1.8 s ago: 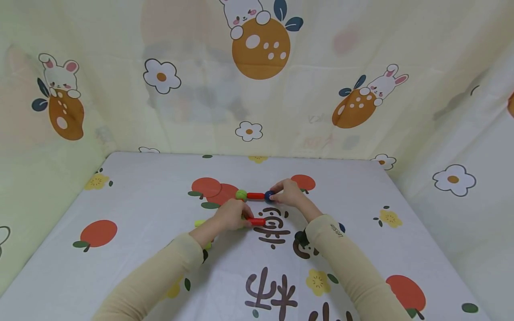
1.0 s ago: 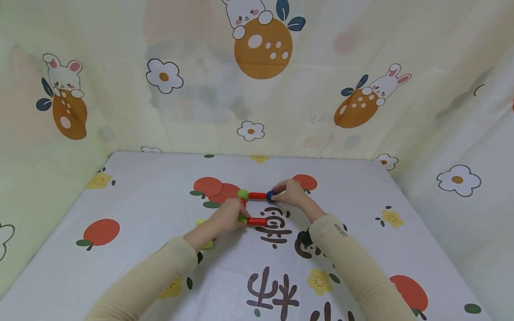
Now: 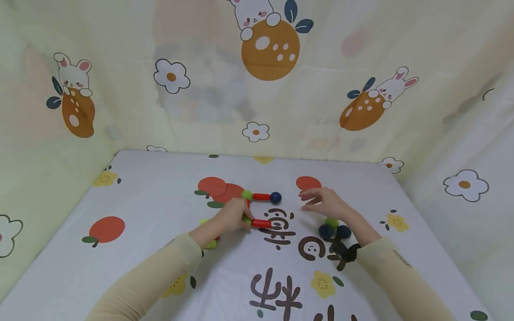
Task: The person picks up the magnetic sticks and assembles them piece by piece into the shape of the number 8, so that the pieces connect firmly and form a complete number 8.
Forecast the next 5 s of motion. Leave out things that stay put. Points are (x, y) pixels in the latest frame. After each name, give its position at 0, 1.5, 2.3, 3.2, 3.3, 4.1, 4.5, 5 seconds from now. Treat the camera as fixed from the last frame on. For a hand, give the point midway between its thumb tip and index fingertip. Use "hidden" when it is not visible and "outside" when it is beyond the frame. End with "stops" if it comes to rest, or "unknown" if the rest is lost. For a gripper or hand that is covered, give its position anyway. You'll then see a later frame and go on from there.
blue magnetic ball: (326, 232) (312, 234) (289, 226) (276, 223) stops
left hand: (262, 221) (262, 222) (262, 221) (263, 221) (263, 221) (260, 218) (241, 211) (223, 219)
right hand: (307, 202) (318, 228) (296, 223) (286, 221) stops

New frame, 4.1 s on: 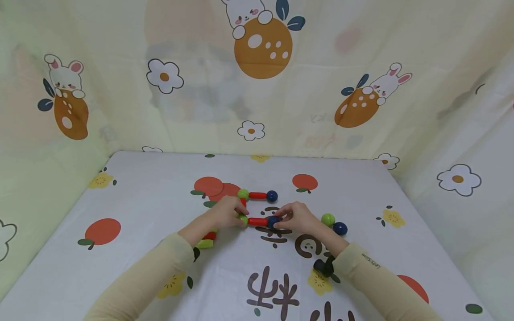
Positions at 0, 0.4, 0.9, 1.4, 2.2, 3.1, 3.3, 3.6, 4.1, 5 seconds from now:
lime green magnetic stick: hidden hidden (209, 222) (213, 218) (239, 205) (266, 205) (268, 207) (272, 207) stops
left hand: (256, 217) (237, 211) (219, 219) (223, 216) (249, 204) (273, 205) (275, 205) (278, 205) (279, 208) (254, 216)

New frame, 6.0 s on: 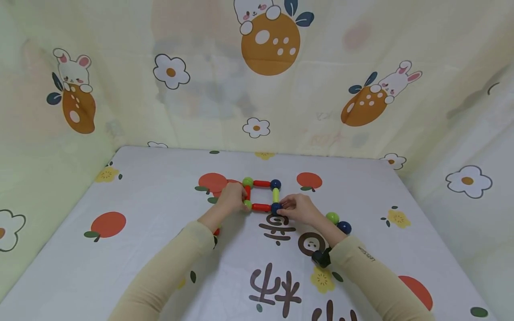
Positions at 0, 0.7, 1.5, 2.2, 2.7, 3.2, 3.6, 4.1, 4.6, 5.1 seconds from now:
lime green magnetic stick: (211, 224) (211, 224) (213, 225) (224, 216) (234, 222) (240, 219) (245, 219) stops
left hand: (258, 203) (257, 203) (224, 222) (234, 214) (246, 216) (251, 217) (254, 217) (254, 217) (254, 215) (254, 204)
right hand: (286, 207) (286, 206) (285, 206) (285, 205) (284, 203) (284, 203) (285, 202) (285, 203) (293, 199) (317, 202)

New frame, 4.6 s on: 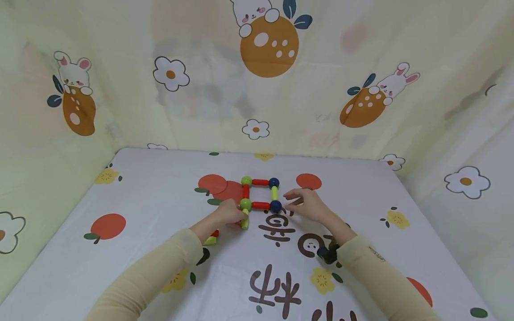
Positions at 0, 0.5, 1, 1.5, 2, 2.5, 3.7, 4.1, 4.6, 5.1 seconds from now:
green magnetic ball: (331, 220) (331, 220) (331, 220) (329, 220) (304, 224) (274, 231) (243, 234) stops
left hand: (254, 216) (254, 205) (259, 201) stops
right hand: (292, 200) (316, 203) (332, 215) (332, 214) (310, 218) (283, 226) (253, 229) (252, 228) (258, 224) (269, 211)

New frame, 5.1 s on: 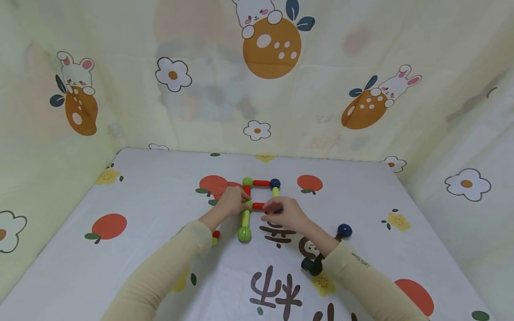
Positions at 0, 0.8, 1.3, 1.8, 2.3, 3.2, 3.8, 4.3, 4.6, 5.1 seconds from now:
red magnetic stick: (215, 234) (215, 234) (215, 234) (215, 234) (211, 234) (216, 226) (251, 225) (266, 233) (263, 235) (261, 235)
left hand: (259, 202) (260, 202) (258, 202) (248, 204) (225, 226) (222, 226) (257, 225) (271, 232) (269, 233) (262, 233)
right hand: (271, 212) (285, 204) stops

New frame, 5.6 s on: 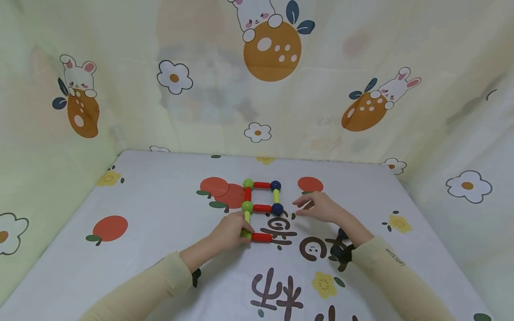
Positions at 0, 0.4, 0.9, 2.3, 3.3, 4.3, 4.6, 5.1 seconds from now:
blue magnetic ball: (343, 235) (343, 235) (345, 233) (284, 236) (278, 236) stops
lime green magnetic stick: (208, 244) (208, 244) (208, 244) (208, 244) (208, 244) (208, 244) (209, 243) (215, 236)
left hand: (261, 236) (261, 235) (262, 235) (261, 235) (261, 234) (234, 230) (224, 240) (226, 237)
right hand: (302, 207) (329, 215) (348, 231) (292, 233) (286, 233) (287, 234) stops

